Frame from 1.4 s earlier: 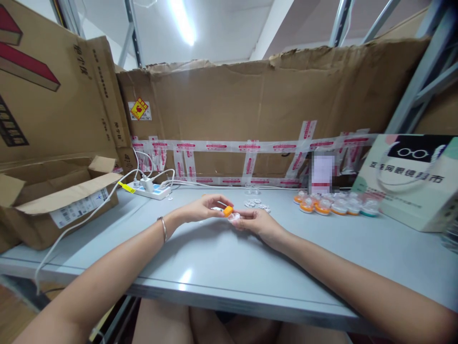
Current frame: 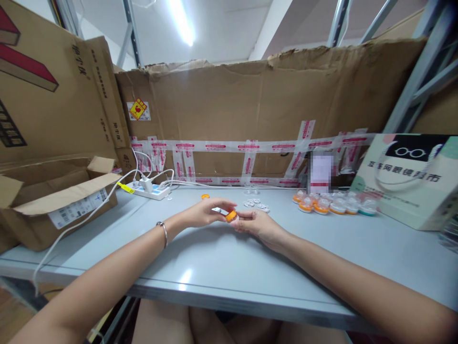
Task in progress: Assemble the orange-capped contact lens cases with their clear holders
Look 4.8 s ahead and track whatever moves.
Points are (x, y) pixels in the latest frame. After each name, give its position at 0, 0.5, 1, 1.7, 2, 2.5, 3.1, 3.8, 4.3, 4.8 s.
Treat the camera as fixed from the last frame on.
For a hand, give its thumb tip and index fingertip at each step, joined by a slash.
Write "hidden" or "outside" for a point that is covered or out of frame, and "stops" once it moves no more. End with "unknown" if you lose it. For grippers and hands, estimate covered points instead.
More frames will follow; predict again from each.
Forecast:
orange lens case cap: (231, 216) (231, 217) (231, 220) (232, 211) (231, 212) (225, 203) (208, 234) (208, 234) (213, 222) (220, 216)
left hand: (227, 219)/(237, 209) (227, 220)/(236, 215) (225, 220)/(237, 219) (233, 215)/(236, 210) (231, 216)/(237, 210) (223, 209)/(226, 202) (217, 227)/(219, 222) (224, 222)/(226, 222) (213, 229)/(217, 221) (218, 222)/(224, 213)
right hand: (232, 225)/(228, 218) (230, 228)/(237, 216) (230, 227)/(233, 217) (232, 220)/(234, 212) (231, 222)/(234, 211) (230, 220)/(233, 209) (229, 231)/(227, 216) (229, 227)/(228, 215) (230, 227)/(228, 217) (227, 231)/(227, 221)

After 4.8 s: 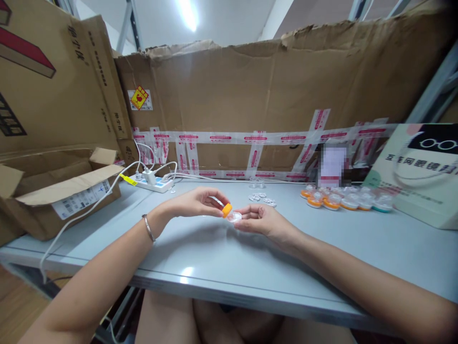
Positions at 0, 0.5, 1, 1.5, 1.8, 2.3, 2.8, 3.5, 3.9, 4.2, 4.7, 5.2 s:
orange lens case cap: (227, 209) (230, 213) (231, 215) (233, 215) (233, 217) (230, 222) (232, 226) (237, 229) stops
white round cap base: (235, 217) (236, 217) (236, 219) (235, 218) (236, 220) (234, 226) (233, 232) (237, 236) stops
clear lens holder stem: hidden hidden hidden hidden hidden hidden hidden (238, 206) (233, 203) (229, 201) (231, 201) (235, 203)
small white lens basket: hidden hidden hidden hidden hidden hidden hidden hidden (270, 205) (270, 202) (259, 202) (244, 200)
left hand: (224, 216)/(230, 206) (226, 220)/(233, 209) (227, 222)/(234, 211) (230, 223)/(235, 214) (230, 224)/(235, 216) (233, 232)/(236, 223) (235, 235)/(239, 225) (234, 207)/(237, 199) (235, 209)/(237, 204) (231, 205)/(233, 203) (232, 206)/(237, 198) (235, 208)/(238, 202)
right hand: (235, 225)/(233, 214) (234, 225)/(234, 216) (233, 224)/(233, 217) (233, 225)/(230, 216) (232, 225)/(230, 218) (233, 231)/(238, 216) (260, 196)/(259, 196) (238, 205)/(239, 210) (261, 186)/(260, 192) (273, 207)/(271, 202) (257, 201)/(260, 202) (245, 203)/(248, 200)

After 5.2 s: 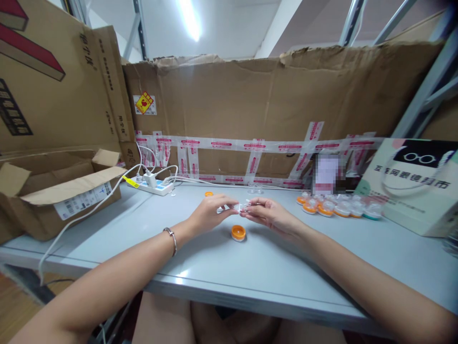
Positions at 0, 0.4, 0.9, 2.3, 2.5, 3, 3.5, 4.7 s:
small white lens basket: (245, 204) (242, 204) (241, 204) (229, 198) (229, 198) (230, 201) (232, 202) (233, 206)
left hand: (237, 212)/(240, 206) (239, 209)/(240, 203) (238, 209)/(240, 206) (234, 202)/(234, 196) (233, 203)/(234, 197) (235, 205)/(235, 200) (236, 206)/(236, 201) (237, 211)/(238, 204)
right hand: (246, 207)/(248, 205) (242, 206)/(244, 203) (240, 206)/(243, 205) (264, 193)/(265, 194) (265, 205)/(266, 203) (261, 205)/(260, 204) (255, 209)/(250, 212) (248, 206)/(252, 205)

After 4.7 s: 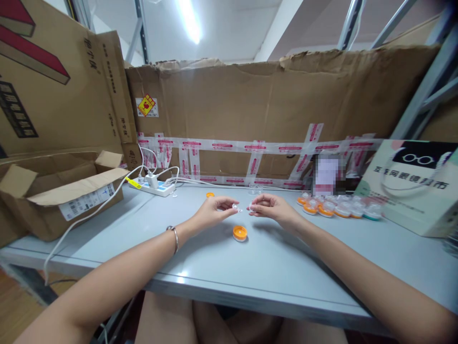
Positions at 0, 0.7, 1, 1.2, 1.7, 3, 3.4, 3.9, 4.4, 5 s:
clear lens holder stem: (237, 208) (240, 209) (240, 208) (238, 207) (238, 206) (241, 207) (240, 206) (240, 208) (241, 204) (240, 224)
small white lens basket: (250, 207) (251, 200) (245, 205) (241, 206) (237, 204) (240, 205) (240, 204) (240, 207) (241, 204) (240, 222)
left hand: (239, 211)/(240, 205) (244, 212)/(244, 206) (244, 213)/(244, 208) (244, 211)/(244, 207) (243, 210)/(242, 205) (243, 210)/(237, 205) (241, 210)/(240, 205) (242, 211)/(240, 207) (242, 207)/(241, 203) (240, 224)/(243, 224)
right hand: (250, 207)/(254, 205) (250, 202)/(248, 199) (246, 207)/(239, 203) (244, 211)/(237, 204) (245, 209)/(240, 205) (246, 212)/(242, 203) (248, 214)/(241, 209) (248, 213)/(241, 209) (244, 206)/(245, 197) (237, 245)/(240, 233)

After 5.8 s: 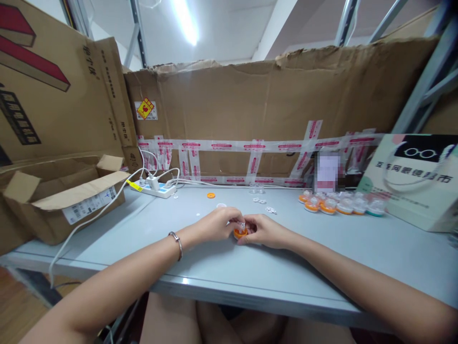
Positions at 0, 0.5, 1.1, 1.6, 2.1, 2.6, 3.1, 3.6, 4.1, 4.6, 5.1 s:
orange lens case cap: (240, 232) (245, 217) (241, 212) (234, 203) (231, 201) (231, 226) (229, 231) (232, 231) (231, 232) (232, 237) (229, 232)
white round cap base: (240, 238) (245, 222) (240, 216) (232, 207) (229, 204) (230, 233) (227, 238) hidden hidden hidden hidden
clear lens holder stem: (242, 226) (246, 210) (244, 204) (237, 197) (235, 193) (237, 214) (234, 221) (235, 221) (234, 222) (233, 225) (232, 221)
small white lens basket: (242, 225) (246, 210) (244, 203) (238, 196) (236, 192) (238, 213) hidden hidden hidden hidden hidden
clear plastic case cup: hidden hidden hidden (257, 187) (255, 179) (241, 196) (237, 212) (234, 218) (233, 219) stops
left hand: (237, 226)/(242, 230) (237, 208)/(243, 204) (238, 209)/(245, 212) (233, 203)/(238, 205) (232, 198)/(236, 201) (238, 228)/(228, 219) (237, 236)/(230, 226) (239, 235)/(233, 227) (239, 236)/(232, 228) (237, 237)/(233, 229) (235, 233)/(230, 229)
right hand: (238, 244)/(242, 235) (240, 226)/(243, 223) (242, 221)/(238, 204) (256, 187)/(257, 180) (258, 179)/(261, 175) (248, 197)/(243, 188) (244, 216)/(237, 203) (239, 225)/(231, 210) (238, 226)/(232, 212) (238, 229)/(230, 216) (236, 221)/(235, 215)

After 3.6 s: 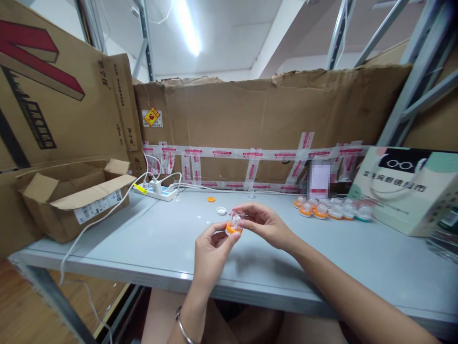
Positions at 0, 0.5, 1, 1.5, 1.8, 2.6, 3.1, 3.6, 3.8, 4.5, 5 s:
right hand: (239, 223)/(233, 211) (238, 225)/(233, 213) (239, 227)/(232, 216) (237, 220)/(235, 215) (237, 221)/(240, 217) (237, 220)/(240, 218) (237, 222)/(239, 217) (234, 222)/(228, 217) (236, 222)/(227, 215) (237, 221)/(228, 215) (235, 223)/(230, 218)

